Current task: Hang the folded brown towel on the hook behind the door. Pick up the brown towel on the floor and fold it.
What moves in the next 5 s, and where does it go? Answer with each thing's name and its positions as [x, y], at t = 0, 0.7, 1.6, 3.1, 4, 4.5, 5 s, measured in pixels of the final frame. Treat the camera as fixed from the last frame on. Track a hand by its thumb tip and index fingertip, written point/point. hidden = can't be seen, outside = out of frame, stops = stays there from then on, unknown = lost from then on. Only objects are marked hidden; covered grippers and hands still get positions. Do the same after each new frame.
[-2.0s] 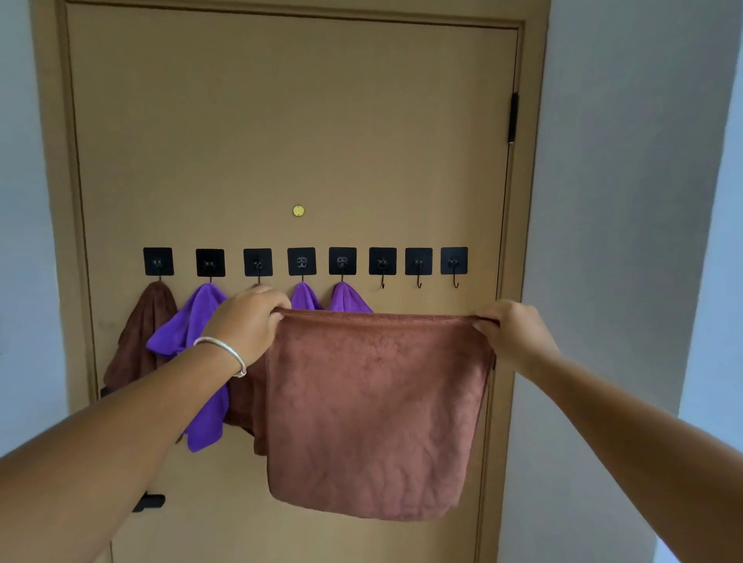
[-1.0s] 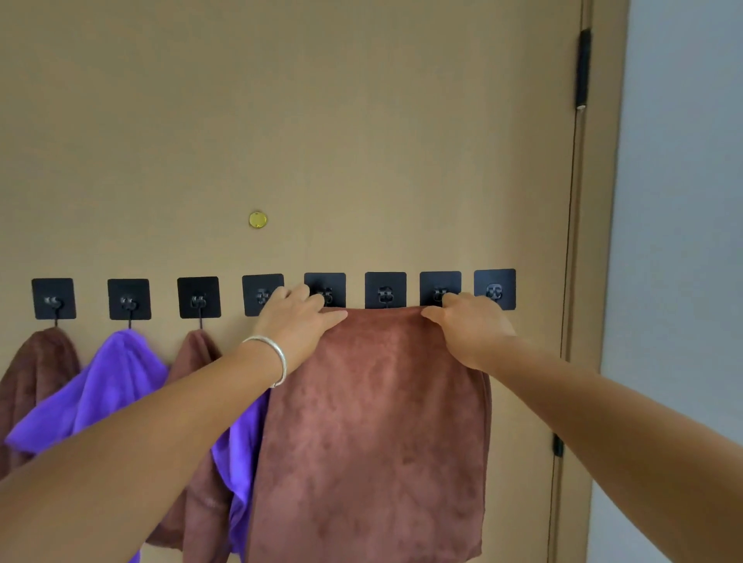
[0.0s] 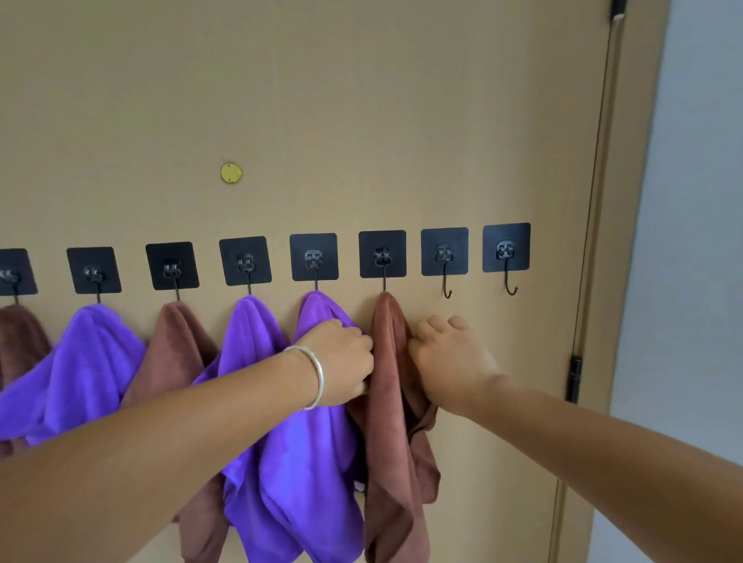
brown towel: [395, 432] [388, 405] hidden hidden hidden hidden hidden
left hand: [370, 375]/[358, 364] [579, 321]/[582, 247] unknown
right hand: [421, 361]/[414, 350] [636, 334]/[655, 268] unknown

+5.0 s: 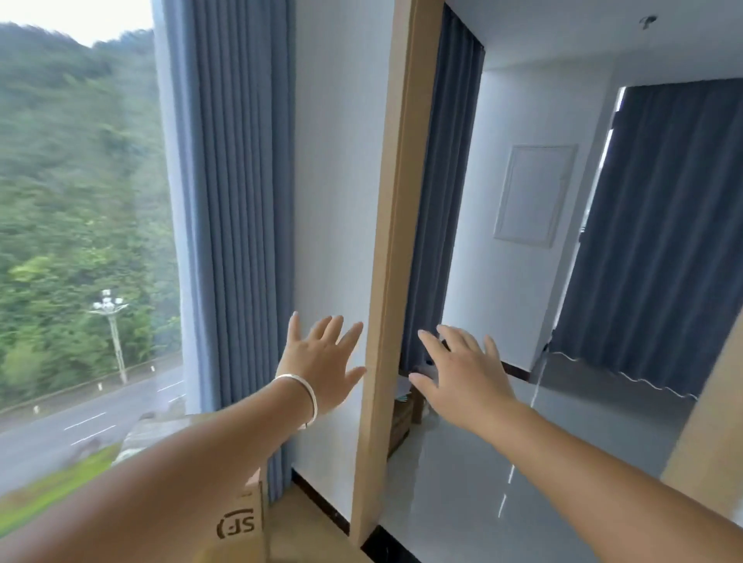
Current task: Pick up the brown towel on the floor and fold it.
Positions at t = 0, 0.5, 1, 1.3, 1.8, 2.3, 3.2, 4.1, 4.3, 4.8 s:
left hand: [369, 363]/[361, 316] [144, 378]/[121, 345] [41, 525]/[7, 505] outside outside outside outside outside outside outside
right hand: [411, 368]/[421, 325] [214, 362]/[209, 331] [117, 483]/[102, 458] outside outside outside outside outside outside outside

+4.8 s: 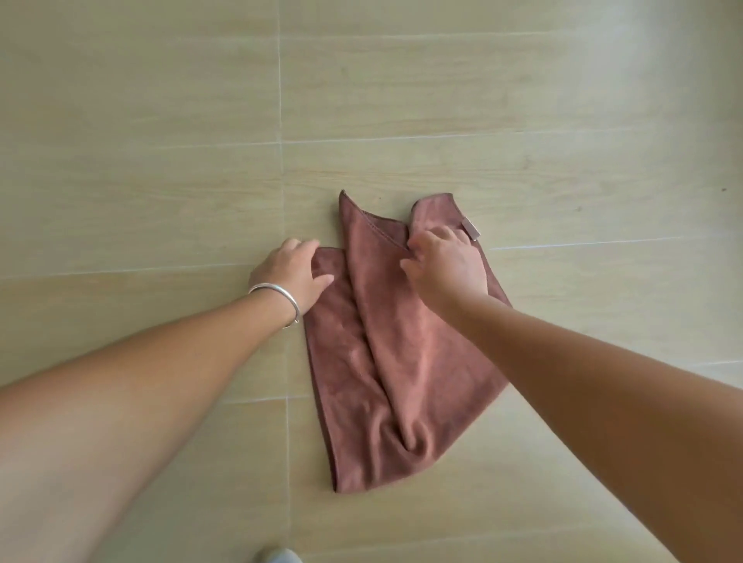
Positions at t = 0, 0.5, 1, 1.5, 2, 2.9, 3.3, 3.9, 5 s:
brown towel: [395, 348] [380, 315] outside hidden outside [345, 545] [352, 459] [336, 401] [303, 399]
left hand: [331, 277]/[318, 251] [288, 247]/[272, 246] unknown
right hand: [407, 259]/[411, 244] [379, 198]/[368, 193] unknown

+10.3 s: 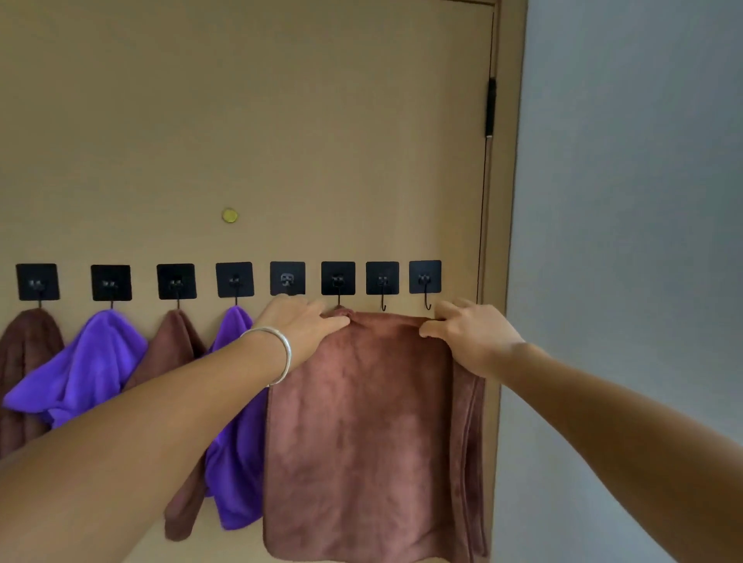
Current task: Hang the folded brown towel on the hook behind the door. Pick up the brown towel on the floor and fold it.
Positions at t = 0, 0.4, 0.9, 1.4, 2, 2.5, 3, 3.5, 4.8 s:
brown towel: [371, 439] [374, 379] [384, 394] [390, 395] [383, 394] [383, 394] hidden hidden hidden
left hand: [308, 316]/[352, 308] [325, 288]/[357, 278] [369, 337]/[377, 330] [374, 364]/[361, 346] [432, 294]/[427, 270] [522, 329]/[525, 308] outside unknown
right hand: [450, 330]/[418, 325] [422, 291]/[410, 286] [407, 325]/[397, 321] [397, 338]/[396, 331] [467, 310]/[462, 301] [585, 345]/[583, 312] unknown

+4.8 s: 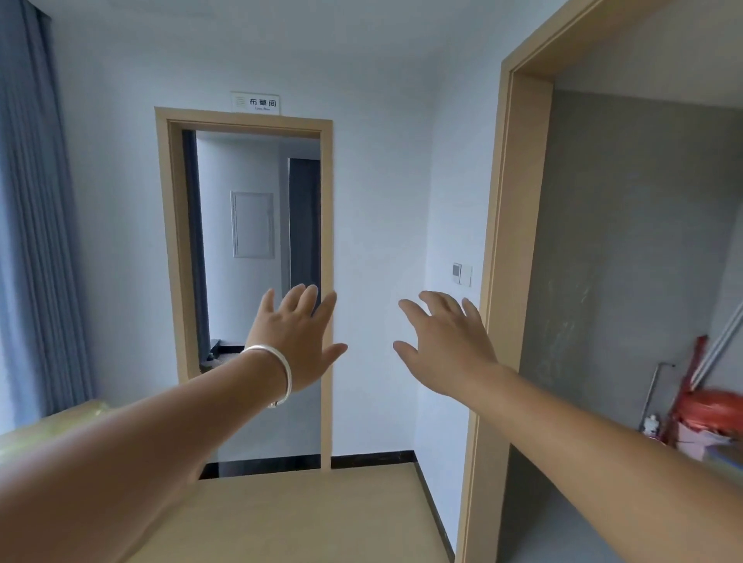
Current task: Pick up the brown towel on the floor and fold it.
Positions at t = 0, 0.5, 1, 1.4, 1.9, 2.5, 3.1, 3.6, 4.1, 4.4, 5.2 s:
left hand: [346, 339]/[335, 285] [362, 305]/[354, 273] [350, 289]/[343, 267] [291, 275]/[285, 257] [201, 290]/[189, 274] [81, 355]/[51, 347] [29, 544]/[5, 559] outside outside outside outside
right hand: [398, 336]/[403, 297] [396, 298]/[399, 277] [373, 286]/[375, 271] [311, 272]/[312, 261] [220, 285]/[217, 273] [109, 345]/[92, 337] [65, 507]/[58, 508] outside outside outside outside

